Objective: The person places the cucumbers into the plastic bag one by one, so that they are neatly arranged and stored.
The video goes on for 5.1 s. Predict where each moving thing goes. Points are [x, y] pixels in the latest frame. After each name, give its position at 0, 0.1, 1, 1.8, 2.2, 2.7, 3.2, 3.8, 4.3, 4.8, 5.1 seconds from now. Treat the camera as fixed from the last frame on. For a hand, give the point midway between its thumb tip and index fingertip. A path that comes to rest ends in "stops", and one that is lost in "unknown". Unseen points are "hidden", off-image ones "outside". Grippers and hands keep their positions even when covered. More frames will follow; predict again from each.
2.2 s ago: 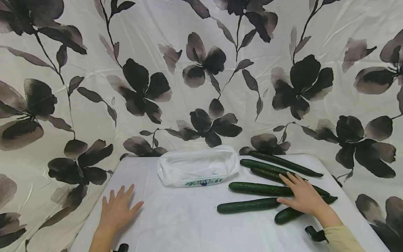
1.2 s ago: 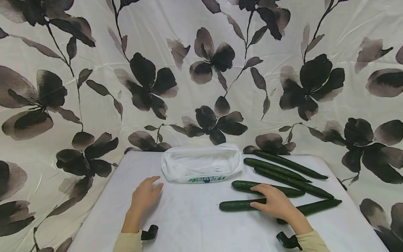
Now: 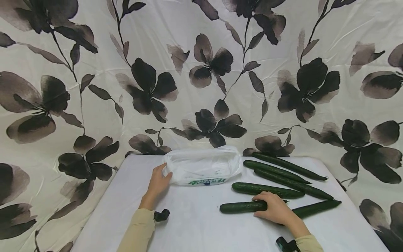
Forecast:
slender green cucumber: [254, 206] [254, 207] [254, 206] [246, 206] [236, 198] [223, 184] [210, 168] [201, 160] [196, 157] [199, 157] [200, 158]
left hand: [163, 167] [164, 165] [171, 164] [173, 170] [174, 170] [171, 169] stops
right hand: [245, 205] [246, 205] [247, 203] [237, 203] [229, 197] [217, 183] [204, 168] [195, 159] stops

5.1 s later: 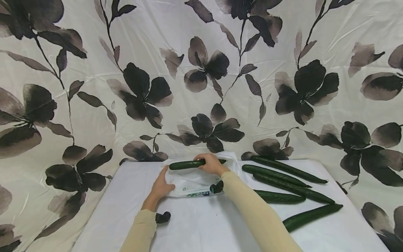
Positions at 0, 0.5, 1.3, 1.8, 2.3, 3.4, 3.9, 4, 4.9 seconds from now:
right hand: [190, 163] [190, 165] [190, 166] [190, 167] [192, 166] [205, 179] [231, 188] [237, 191] [290, 210]

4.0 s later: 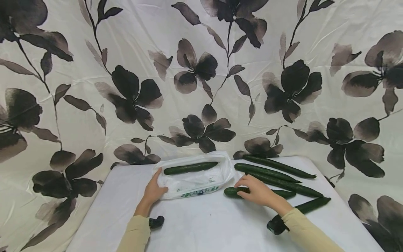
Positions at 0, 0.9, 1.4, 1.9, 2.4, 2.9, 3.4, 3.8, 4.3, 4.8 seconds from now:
curved green cucumber: [302, 209] [302, 209] [300, 210] [298, 211] [277, 205] [246, 190] [215, 173] [201, 166] [197, 165] [192, 167]
right hand: [230, 190] [281, 206] [287, 211] [283, 212] [262, 203] [232, 188] [203, 173] [192, 167] [185, 163] [178, 166]

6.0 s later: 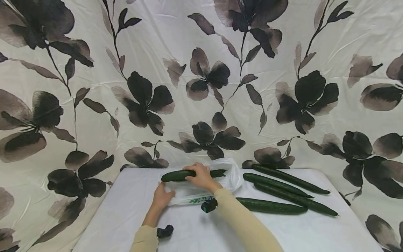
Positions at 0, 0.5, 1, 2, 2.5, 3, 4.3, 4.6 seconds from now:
curved green cucumber: [193, 174] [197, 176] [198, 179] stops
right hand: [178, 172] [183, 174] [184, 176] [185, 180] [185, 181] [185, 181] [188, 185] [197, 190]

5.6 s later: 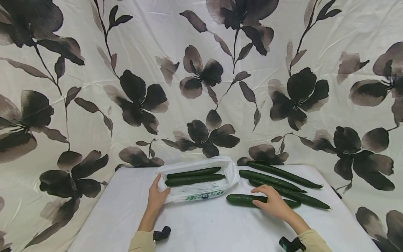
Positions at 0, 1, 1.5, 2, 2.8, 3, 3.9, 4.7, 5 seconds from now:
thick green cucumber: [263, 202] [263, 202] [262, 203] [250, 199] [211, 186] [203, 185] [190, 180] [193, 182] [194, 182]
right hand: [244, 196] [252, 201] [251, 201] [242, 198] [204, 185] [197, 184] [183, 179] [185, 181] [187, 182]

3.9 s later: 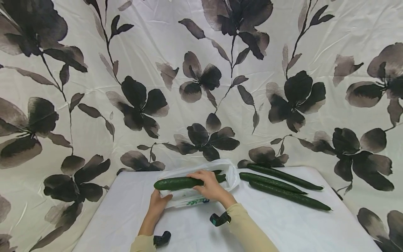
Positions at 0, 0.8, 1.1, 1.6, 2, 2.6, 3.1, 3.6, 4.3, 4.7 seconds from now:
thick green cucumber: [190, 182] [193, 184] [194, 185] [195, 186] [197, 186] stops
right hand: [184, 181] [186, 183] [187, 184] [188, 186] stops

